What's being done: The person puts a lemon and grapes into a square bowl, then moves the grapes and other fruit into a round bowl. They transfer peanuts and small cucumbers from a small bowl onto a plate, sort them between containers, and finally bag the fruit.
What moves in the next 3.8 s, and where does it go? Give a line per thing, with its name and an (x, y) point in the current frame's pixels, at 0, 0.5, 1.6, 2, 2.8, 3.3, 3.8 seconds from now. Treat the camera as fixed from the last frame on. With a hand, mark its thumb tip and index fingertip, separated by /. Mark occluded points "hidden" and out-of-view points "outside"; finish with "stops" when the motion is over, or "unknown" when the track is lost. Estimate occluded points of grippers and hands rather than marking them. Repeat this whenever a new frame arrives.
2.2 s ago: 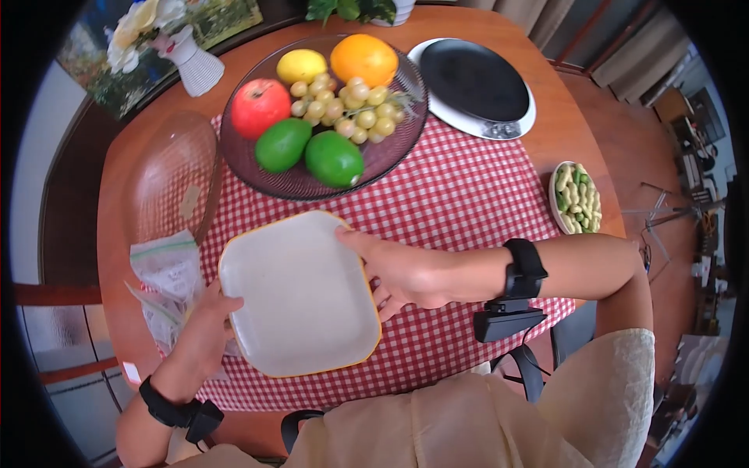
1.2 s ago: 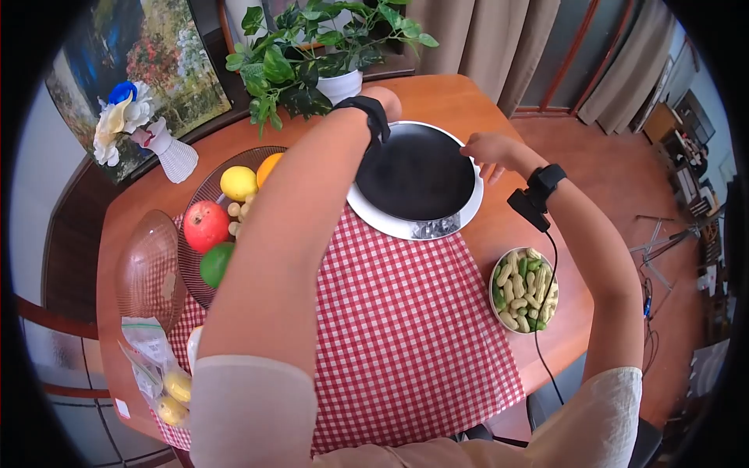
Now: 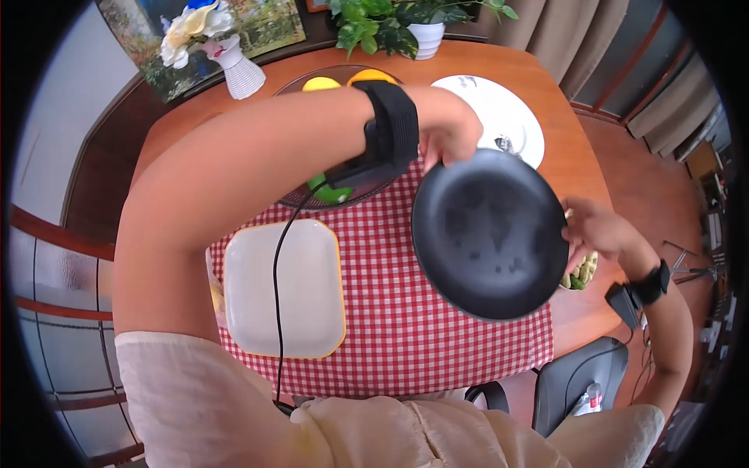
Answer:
black round plate: (490, 234) (449, 270) (426, 271) stops
white plate with grey print: (491, 123) (491, 123) (481, 126) (481, 128) (478, 137) (477, 148) (474, 148)
left hand: (440, 159)/(442, 161) (410, 222)/(410, 221) (460, 189)/(448, 150) (452, 152)/(421, 137) (449, 164)/(424, 147) (440, 175)/(431, 167) (436, 171)/(430, 169)
right hand: (568, 231)/(551, 220) (524, 271)/(509, 250) (529, 143)/(537, 145) (526, 69)/(530, 83) (518, 72)/(515, 93) (513, 80)/(513, 101) (512, 81)/(511, 102)

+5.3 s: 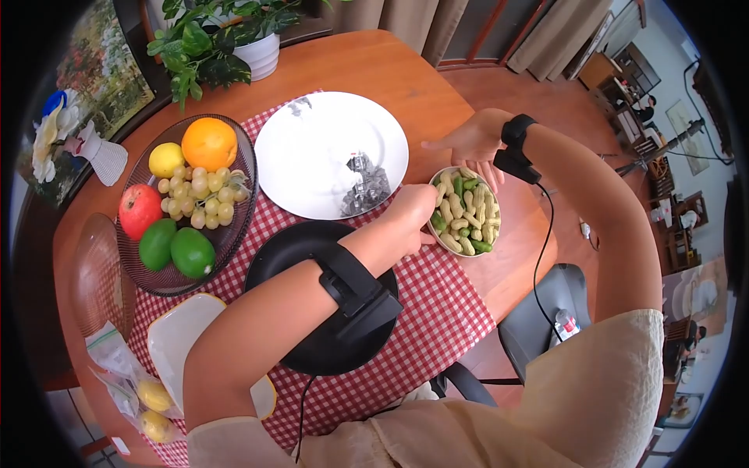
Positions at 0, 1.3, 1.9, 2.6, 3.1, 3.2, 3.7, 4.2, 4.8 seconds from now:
small white bowl: (463, 212) (422, 234) (435, 222) (371, 261) (370, 258) (370, 257) (366, 260) (371, 263) (373, 261)
pile of peanuts and small cucumbers: (465, 212) (424, 233) (437, 222) (373, 261) (372, 260) (372, 258) (362, 263) (373, 262) (371, 265)
left hand: (437, 189)/(442, 196) (387, 216)/(380, 208) (249, 320)/(251, 297) (251, 327)/(251, 307) (252, 327)/(252, 305) (254, 328)/(254, 305) (346, 337)/(334, 257) (376, 325)/(398, 266) (350, 314)/(380, 271)
right hand: (426, 153)/(466, 184) (450, 210)/(431, 207) (463, 199)/(429, 189) (399, 222)/(387, 226) (401, 217)/(397, 220) (403, 217)/(398, 219) (398, 220)/(396, 222) (402, 223)/(390, 225) (409, 224)/(385, 225)

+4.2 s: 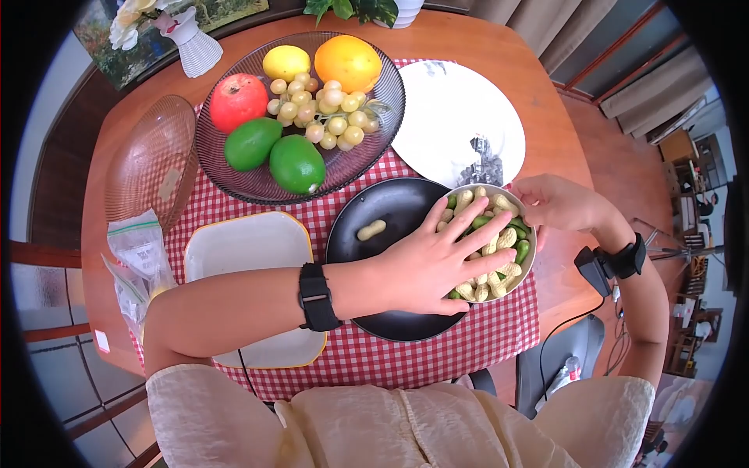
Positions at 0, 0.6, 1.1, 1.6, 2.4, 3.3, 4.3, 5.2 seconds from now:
small white bowl: (481, 243) (485, 242) (489, 242) (491, 238) (491, 238) (491, 234) (498, 231) (507, 226)
pile of peanuts and small cucumbers: (482, 243) (480, 246) (472, 248) (469, 246) (463, 245) (453, 249) (449, 242) (446, 242)
left hand: (462, 304)/(512, 255) (439, 286)/(492, 254) (416, 271)/(460, 245) (406, 277)/(456, 253) (441, 274)/(483, 248) (421, 269)/(440, 248) (442, 283)/(466, 254) (434, 260)/(464, 236)
right hand: (526, 218)/(508, 215) (532, 221)/(504, 213) (534, 219)/(513, 211) (539, 216)/(518, 209) (539, 220)/(522, 203) (540, 218)/(512, 188) (546, 213)/(522, 184) (557, 208)/(530, 177)

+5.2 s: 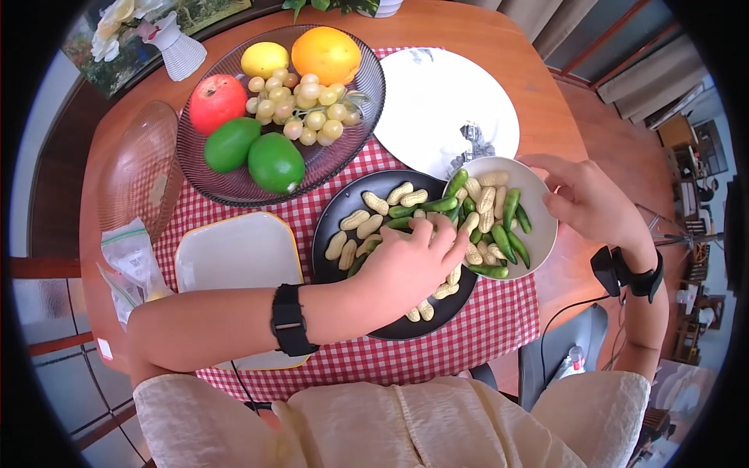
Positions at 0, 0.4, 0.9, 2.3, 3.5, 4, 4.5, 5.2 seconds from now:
small white bowl: (500, 218) (495, 218) (492, 213) (509, 203) (485, 214) (482, 214) (489, 209) (526, 220)
pile of peanuts and small cucumbers: (435, 236) (425, 244) (418, 246) (411, 241) (399, 249) (400, 249) (397, 250) (408, 251)
left hand: (424, 256)/(454, 229) (461, 250)/(498, 213) (439, 260)/(461, 219) (461, 287)/(482, 231) (403, 282)/(427, 260) (451, 274)/(471, 239) (420, 275)/(444, 257) (389, 276)/(404, 253)
right hand: (554, 197)/(523, 165) (546, 197)/(518, 164) (542, 192)/(515, 159) (561, 178)/(532, 144) (535, 188)/(505, 157) (534, 191)/(503, 158) (538, 182)/(511, 151) (559, 191)/(541, 177)

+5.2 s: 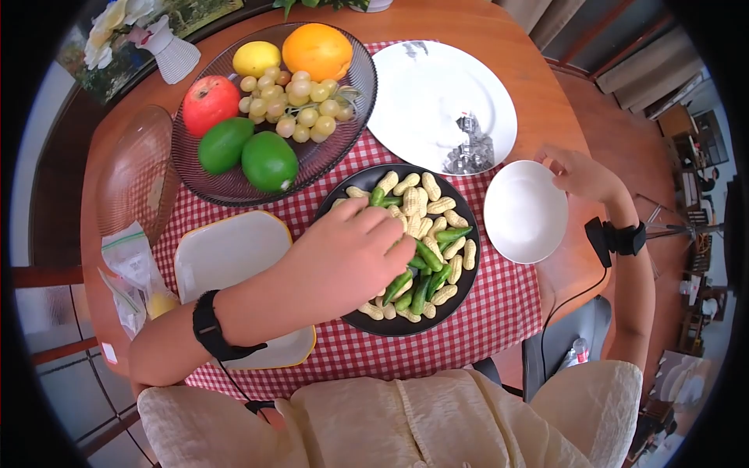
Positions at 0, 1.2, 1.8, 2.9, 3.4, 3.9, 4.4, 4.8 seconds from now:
handful of peanuts in shells: hidden hidden hidden (436, 192) (424, 248) (433, 234) stops
left hand: (386, 271)/(400, 249) (320, 267)/(334, 250) (331, 267)/(345, 245) (327, 260)/(348, 238) (401, 261)/(429, 225) (332, 244)/(338, 208) (336, 240)/(346, 216) (330, 245)/(338, 225)
right hand: (558, 182)/(540, 168) (435, 251)/(429, 233) (433, 227)/(410, 205) (440, 198)/(432, 185) (409, 181)/(378, 219) (420, 212)/(412, 220) (414, 219)/(409, 223) (414, 215)/(410, 226)

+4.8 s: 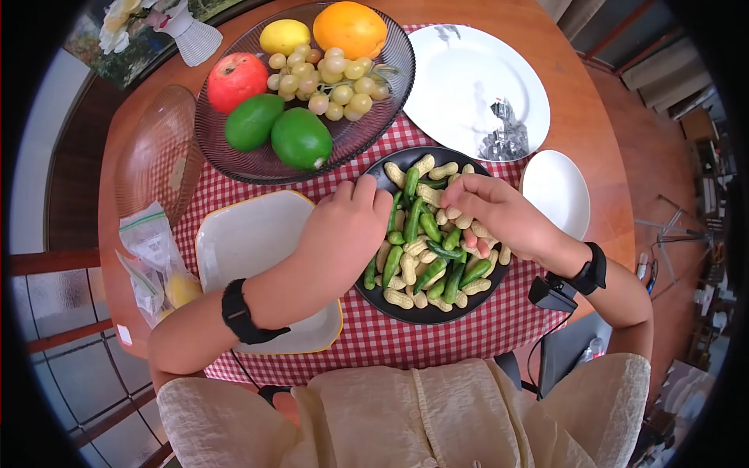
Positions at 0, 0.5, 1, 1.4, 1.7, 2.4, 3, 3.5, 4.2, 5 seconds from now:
handful of peanuts in shells: (468, 221) (485, 221) (481, 175) (475, 223) (469, 228) (498, 95) (487, 107) stops
left hand: (362, 227)/(371, 207) (444, 239)/(465, 207) (396, 282)/(410, 270) (425, 250)/(435, 232) (432, 240)/(440, 225) (406, 277)/(410, 252) (395, 274)/(404, 250) (399, 272)/(417, 250) (415, 266)/(427, 250) (447, 239)/(475, 223)
right hand: (451, 200)/(446, 211) (468, 172)/(450, 200) (465, 185)/(461, 178) (450, 200)/(439, 216) (440, 187)/(430, 226) (486, 101)/(491, 93) (503, 98)/(502, 85) (473, 234)/(468, 217) (478, 248)/(485, 238) (463, 196)/(448, 232)

